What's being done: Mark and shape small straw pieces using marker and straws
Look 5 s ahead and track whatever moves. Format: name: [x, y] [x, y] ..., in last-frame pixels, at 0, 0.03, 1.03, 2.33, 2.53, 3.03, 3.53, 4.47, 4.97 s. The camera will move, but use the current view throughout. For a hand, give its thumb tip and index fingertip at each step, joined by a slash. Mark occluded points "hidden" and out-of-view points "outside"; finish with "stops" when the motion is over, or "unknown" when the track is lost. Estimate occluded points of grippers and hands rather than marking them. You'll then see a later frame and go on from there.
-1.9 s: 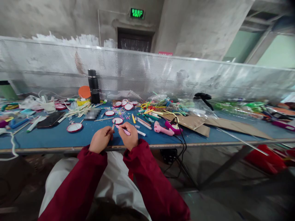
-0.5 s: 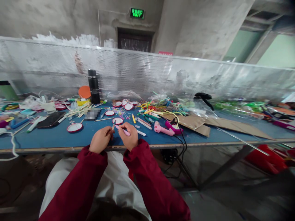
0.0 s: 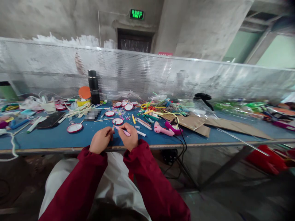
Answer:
pink marker: [124, 131] [124, 131] [123, 131] hidden hidden [145, 131] stops
small beige straw piece with dark tip: [113, 128] [113, 128] [114, 128] [111, 126] [112, 127] [112, 126] [112, 126] [128, 128] [130, 129]
left hand: [113, 131]/[112, 138] [113, 131]/[112, 138] [113, 131]/[112, 138] [113, 129]/[113, 134] [113, 130]/[114, 135] [113, 129]/[114, 135] [113, 129]/[115, 133] [81, 125]/[82, 121] [61, 127]/[58, 124]
right hand: [120, 128]/[119, 131] [120, 128]/[119, 131] [120, 128]/[119, 131] [148, 127]/[146, 124] [148, 128]/[145, 124] [147, 128]/[147, 126] [150, 127]/[150, 125] [126, 134]/[126, 137] [129, 135]/[129, 137]

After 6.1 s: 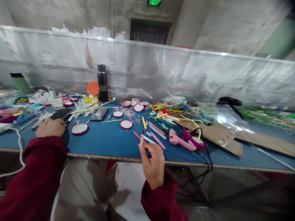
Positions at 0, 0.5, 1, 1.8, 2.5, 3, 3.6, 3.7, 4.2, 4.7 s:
small beige straw piece with dark tip: [142, 138] [141, 138] [131, 134] [117, 135] [127, 141] [119, 135] [122, 132] [121, 133] [122, 135] [125, 140]
white marker with black end: hidden hidden [111, 128] [135, 136] [140, 140] [150, 143] [136, 145] [134, 146] [138, 136] [139, 129]
black marker cap: hidden hidden [103, 139] [121, 144] [124, 147] [115, 144] [118, 143] [117, 142] [117, 144] [116, 148]
left hand: [68, 123]/[63, 122] [71, 121]/[65, 123] [103, 139]/[104, 138] [119, 145]/[121, 143] [125, 150]/[123, 154] [121, 143]/[124, 143] [125, 142]/[128, 140] [125, 142]/[128, 141] [125, 143]/[128, 144] [127, 148]/[130, 149]
right hand: [141, 145]/[140, 149] [140, 146]/[139, 149] [132, 142]/[129, 147] [134, 136]/[128, 137] [142, 135]/[137, 140] [143, 138]/[142, 141] [132, 140]/[131, 143] [130, 140]/[130, 143] [133, 131]/[131, 130] [129, 128]/[134, 126]

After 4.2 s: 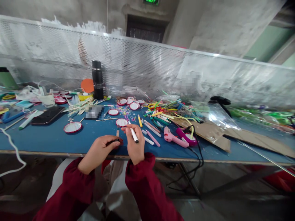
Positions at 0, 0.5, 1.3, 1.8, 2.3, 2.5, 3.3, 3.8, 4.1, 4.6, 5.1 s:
white marker with black end: [134, 134] [135, 127] [139, 135] [130, 142] stops
left hand: [120, 141]/[124, 142] [123, 146]/[125, 147] [121, 133]/[121, 140] stops
right hand: [129, 129]/[127, 127] [124, 125]/[129, 123] [139, 129]/[132, 126] [129, 138]/[129, 142] stops

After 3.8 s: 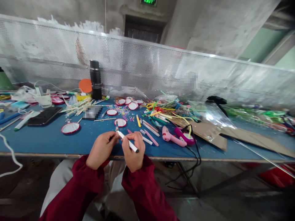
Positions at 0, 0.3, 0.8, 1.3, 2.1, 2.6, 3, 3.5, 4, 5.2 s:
white marker with black end: [128, 142] [128, 142] [128, 142] [128, 142] [136, 133] [134, 125] [136, 125] [133, 144] [130, 144] [130, 144]
right hand: [127, 138]/[126, 141] [126, 138]/[126, 141] [127, 137]/[126, 142] [127, 138]/[126, 141] [131, 130]/[128, 127] [124, 123]/[126, 122] [126, 120]/[129, 119] [130, 140]/[129, 142] [128, 140]/[126, 143] [129, 140]/[127, 143]

